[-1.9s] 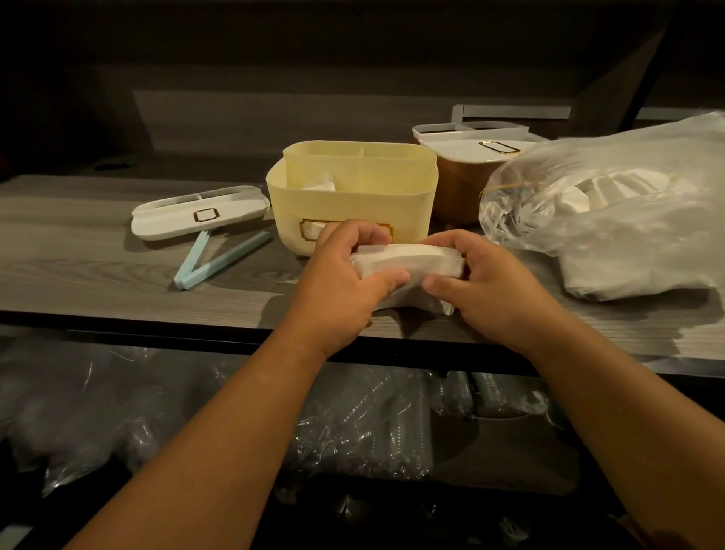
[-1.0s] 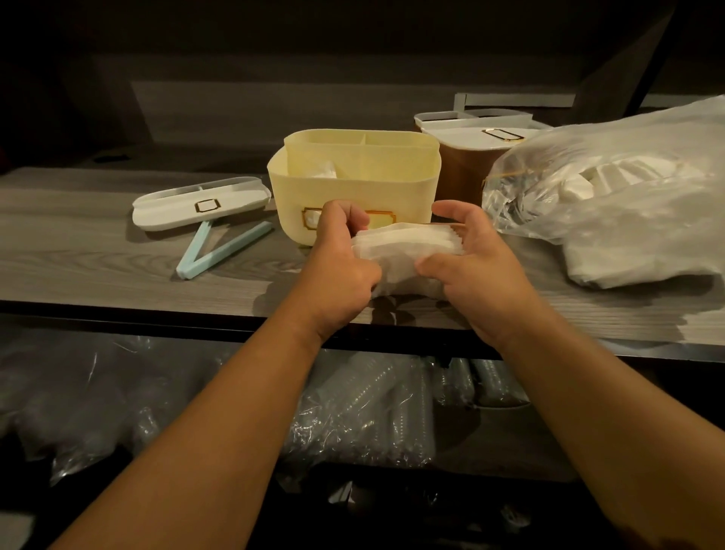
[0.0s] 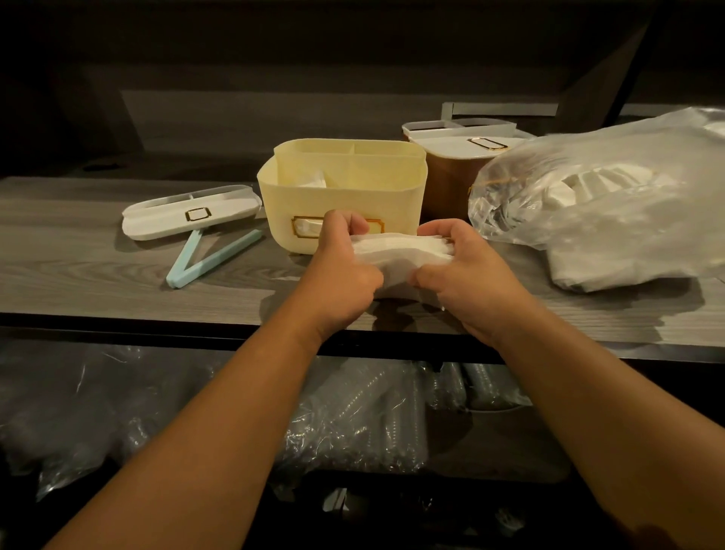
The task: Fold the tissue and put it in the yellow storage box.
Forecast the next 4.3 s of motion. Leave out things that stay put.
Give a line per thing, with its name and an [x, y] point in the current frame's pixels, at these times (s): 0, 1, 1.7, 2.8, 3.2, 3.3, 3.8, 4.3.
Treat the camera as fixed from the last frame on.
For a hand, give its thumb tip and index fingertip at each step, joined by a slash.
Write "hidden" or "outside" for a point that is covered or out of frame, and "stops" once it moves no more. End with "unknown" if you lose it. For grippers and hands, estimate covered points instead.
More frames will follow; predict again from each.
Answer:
stack of white tissues: [402, 259] [406, 254] [406, 167] [307, 174] [304, 185] [304, 183] [300, 187] [304, 181]
clear plastic bag of tissues: [607, 201] [607, 201] [607, 201] [607, 201] [607, 201] [607, 201] [607, 201] [637, 189]
left hand: [376, 279]/[369, 223] [395, 266]/[396, 225] [385, 159]/[386, 155] [299, 176]/[284, 168] [283, 186]/[285, 181] [282, 186]/[278, 185] [283, 166]/[279, 167] [527, 142]/[566, 128]
right hand: [407, 277]/[417, 227] [404, 277]/[415, 235] [413, 161]/[429, 118] [302, 179]/[310, 164] [307, 187]/[307, 178] [305, 189]/[300, 179] [307, 200]/[297, 183] [561, 148]/[549, 157]

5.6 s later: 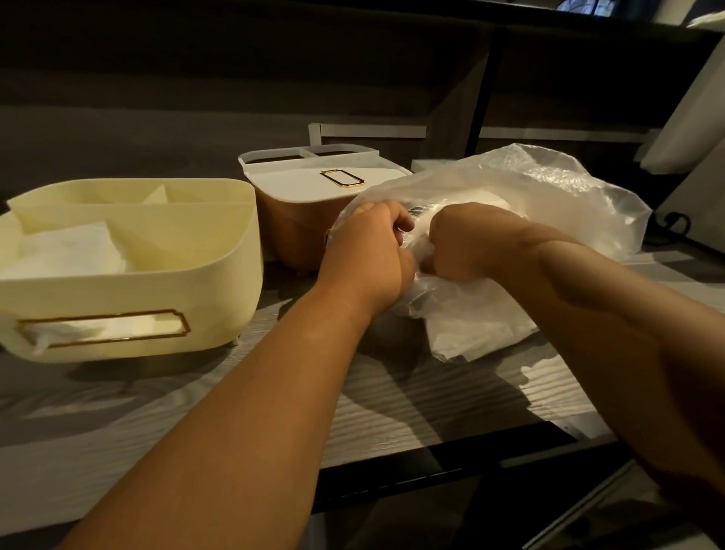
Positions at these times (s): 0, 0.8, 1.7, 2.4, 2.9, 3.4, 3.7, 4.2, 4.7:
stack of white tissues: hidden [438, 212] [268, 359] [244, 372] [241, 391] [245, 333] [248, 353] [246, 359] [236, 370]
clear plastic bag of tissues: [498, 244] [498, 252] [475, 260] stops
left hand: [402, 245]/[412, 217] [408, 228]/[404, 193] [182, 260]/[242, 291] [202, 354]/[190, 338] [197, 295]/[194, 324] [212, 343]/[196, 276] [235, 387]/[202, 302] [212, 385]/[206, 307] [208, 382]/[172, 306]
right hand: [424, 260]/[443, 256] [436, 215]/[440, 191] [289, 304]/[281, 320] [344, 288]/[336, 245] [293, 333]/[298, 315] [289, 341]/[298, 243] [286, 363]/[275, 259] [268, 384]/[269, 263] [249, 370]/[255, 284]

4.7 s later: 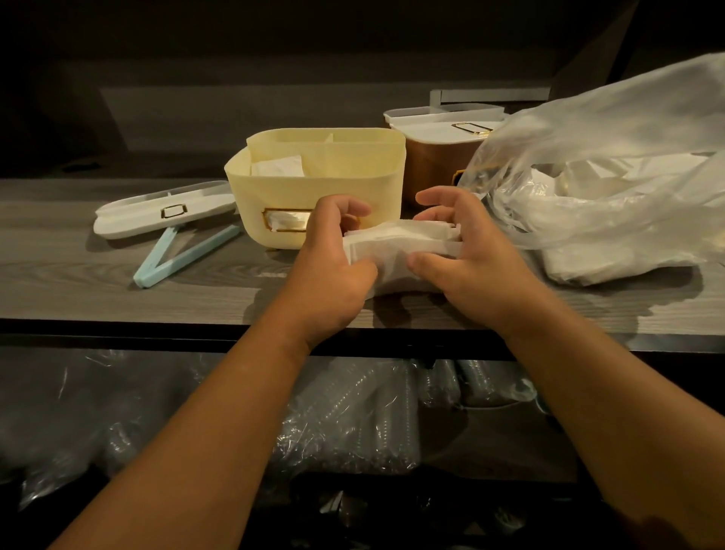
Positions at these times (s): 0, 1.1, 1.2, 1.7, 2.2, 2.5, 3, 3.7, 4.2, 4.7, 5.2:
stack of white tissues: [399, 254] [394, 253] [392, 253] [387, 256] [388, 253] [389, 250] [390, 249] [391, 249] [383, 195] [282, 115] [271, 157]
left hand: [377, 262]/[366, 201] [370, 253]/[354, 200] [367, 254]/[353, 202] [366, 258]/[346, 206] [353, 264]/[357, 210] [366, 258]/[361, 208] [371, 254]/[360, 206] [377, 254]/[362, 206] [353, 165]/[338, 144] [268, 113]/[270, 116] [253, 150]/[249, 146]
right hand: [407, 256]/[419, 193] [396, 261]/[413, 196] [393, 264]/[408, 198] [399, 266]/[404, 207] [399, 260]/[417, 191] [399, 266]/[417, 194] [394, 264]/[411, 202] [399, 260]/[415, 202] [396, 179]/[407, 131] [289, 113]/[315, 109] [284, 163]/[295, 164]

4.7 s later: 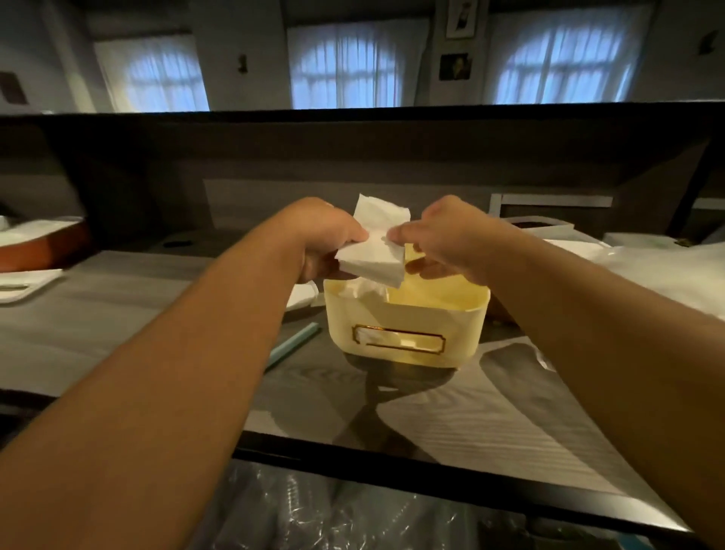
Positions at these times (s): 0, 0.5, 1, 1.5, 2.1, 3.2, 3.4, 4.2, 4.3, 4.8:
stack of white tissues: [376, 240] [361, 270] [361, 269] [367, 270] [371, 276] [371, 263] [371, 259] [363, 181] [368, 209] [370, 271]
left hand: [366, 242]/[367, 242] [344, 265]/[340, 260] [346, 284]/[359, 273] [349, 285]/[367, 249] [358, 281]/[355, 228] [356, 286]/[345, 268] [361, 276]/[347, 256] [358, 188]/[347, 180] [358, 207]/[352, 203] [355, 265]/[346, 261]
right hand: [383, 241]/[402, 232] [370, 278]/[377, 275] [357, 301]/[359, 284] [363, 288]/[365, 267] [363, 251]/[379, 252] [366, 234]/[362, 211] [371, 233]/[365, 196] [369, 150]/[373, 113] [368, 181]/[366, 148] [365, 254]/[356, 221]

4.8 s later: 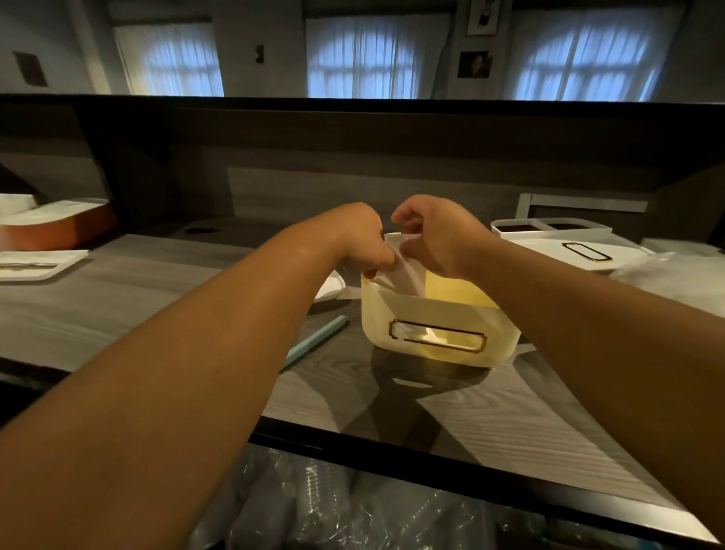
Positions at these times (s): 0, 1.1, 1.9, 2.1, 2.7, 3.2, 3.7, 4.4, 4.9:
stack of white tissues: hidden hidden hidden hidden hidden outside outside [582, 355] [567, 374]
left hand: [394, 260]/[383, 255] [706, 268]/outside outside outside outside outside outside/[696, 260] [574, 372]/[579, 308] [540, 388]/[553, 325]
right hand: [403, 249]/[394, 215] [722, 260]/[689, 264] outside outside outside outside outside [589, 364]/[599, 321] [584, 370]/[584, 331]

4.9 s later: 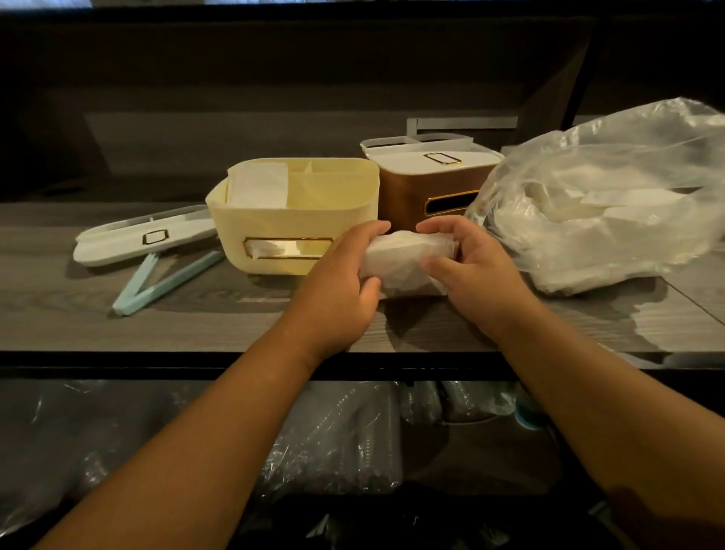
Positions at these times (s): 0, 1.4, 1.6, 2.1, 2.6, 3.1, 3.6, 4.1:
stack of white tissues: [406, 262] [398, 272] [399, 269] [399, 269] [398, 271] [396, 271] [396, 237] [281, 129]
left hand: [383, 278]/[388, 218] [384, 274]/[387, 238] [385, 273]/[383, 233] [389, 276]/[380, 233] [388, 261]/[383, 240] [388, 262]/[382, 238] [366, 210]/[364, 217] [263, 134]/[270, 148]
right hand: [423, 257]/[418, 221] [412, 266]/[400, 226] [413, 263]/[407, 218] [407, 272]/[404, 225] [405, 274]/[416, 223] [406, 272]/[416, 217] [399, 218]/[432, 172] [289, 129]/[315, 110]

